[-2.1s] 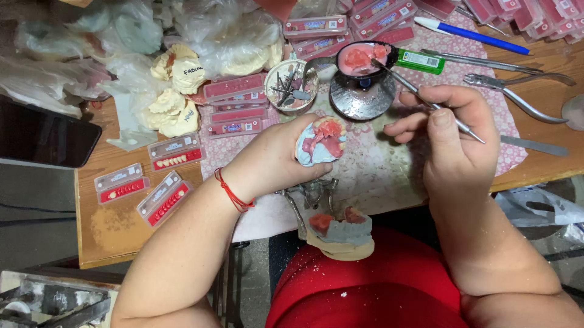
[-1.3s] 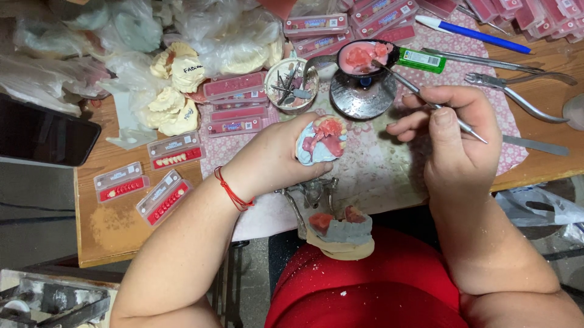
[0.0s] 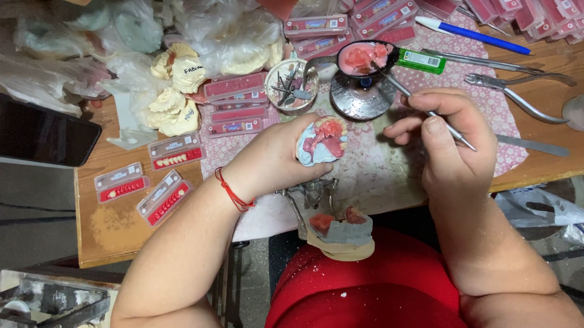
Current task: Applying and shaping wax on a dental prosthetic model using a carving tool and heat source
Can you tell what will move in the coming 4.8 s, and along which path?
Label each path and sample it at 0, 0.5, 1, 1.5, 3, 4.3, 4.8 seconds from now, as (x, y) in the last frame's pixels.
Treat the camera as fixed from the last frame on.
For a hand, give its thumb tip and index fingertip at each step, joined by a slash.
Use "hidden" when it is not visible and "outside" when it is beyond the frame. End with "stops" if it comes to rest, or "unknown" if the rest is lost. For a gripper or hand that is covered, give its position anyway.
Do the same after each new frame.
metal wax carving tool: (424, 107) (425, 107) (445, 104) (442, 96) (447, 104) (445, 105) (444, 100)
right hand: (430, 115)/(417, 104) (431, 116)/(417, 107) (451, 115)/(443, 106) (451, 110)/(441, 94) (456, 114)/(444, 100) stops

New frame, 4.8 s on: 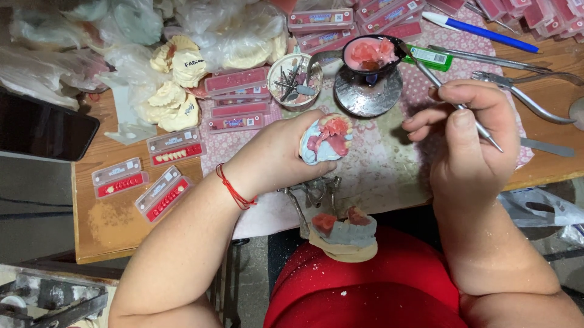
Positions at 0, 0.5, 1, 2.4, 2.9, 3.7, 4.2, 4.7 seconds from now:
metal wax carving tool: (452, 98) (447, 102) (441, 93) (384, 162) (383, 167) (435, 94) (412, 154) (383, 171)
right hand: (461, 110)/(447, 98) (460, 111)/(446, 101) (455, 95)/(440, 83) (398, 176)/(377, 164) (393, 181)/(372, 170) (448, 95)/(432, 87) (425, 170)/(405, 156) (389, 182)/(373, 172)

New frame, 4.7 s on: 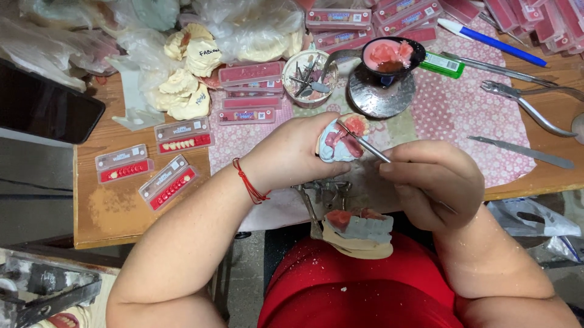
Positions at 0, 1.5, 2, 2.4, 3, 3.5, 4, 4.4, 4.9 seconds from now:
metal wax carving tool: (398, 169) (394, 171) (439, 146) (460, 130) (453, 148) (416, 161) (450, 153) (465, 113) (445, 157)
right hand: (404, 181)/(387, 171) (400, 182)/(381, 169) (449, 153)/(429, 150) (470, 139)/(456, 133) (472, 150)/(449, 148) (427, 172)/(408, 161) (463, 162)/(445, 155) (473, 119)/(457, 115) (459, 157)/(431, 155)

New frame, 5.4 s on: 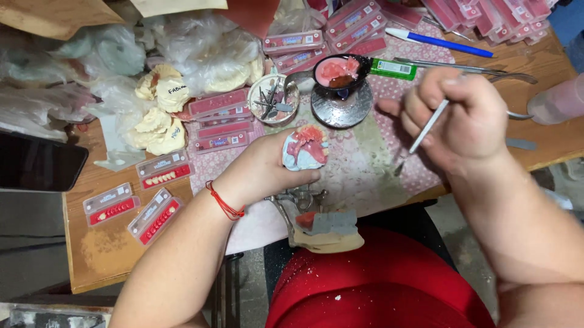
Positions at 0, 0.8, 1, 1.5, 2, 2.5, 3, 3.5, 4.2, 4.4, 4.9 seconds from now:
metal wax carving tool: (430, 125) (432, 122) (443, 119) (454, 121) (441, 132) (426, 133) (430, 132) (435, 137) (430, 134) stops
round metal alcohol burner: (341, 102) (355, 120) (350, 124) stops
right hand: (447, 85)/(441, 108) (455, 86)/(438, 106) (495, 89)/(467, 100) (479, 110)/(444, 114) (455, 111)/(430, 125) (437, 111)/(412, 128) (444, 109)/(417, 124) (451, 112)/(421, 131) (429, 125)/(416, 130) stops

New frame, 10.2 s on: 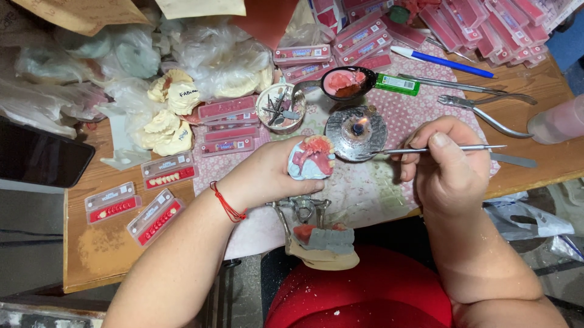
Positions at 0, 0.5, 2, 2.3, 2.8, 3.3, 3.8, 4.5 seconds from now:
blue dental cast with pink wax: (311, 159) (311, 159) (311, 159) (311, 159) (311, 159) (311, 158) (311, 159) (317, 170)
metal wax carving tool: (432, 149) (432, 149) (432, 151) (431, 151) (431, 151) (431, 150) (429, 151) (418, 106)
left hand: (321, 188)/(319, 164) (321, 188)/(319, 164) (321, 188)/(320, 166) (321, 187)/(319, 166) (320, 188)/(319, 166) (321, 187)/(320, 166) (320, 187)/(320, 164) (322, 198)/(318, 179)
right hand: (432, 138)/(417, 145) (432, 137)/(416, 145) (432, 138)/(417, 145) (432, 138)/(416, 146) (431, 138)/(417, 144) (431, 138)/(417, 146) (430, 137)/(415, 144) (423, 101)/(416, 99)

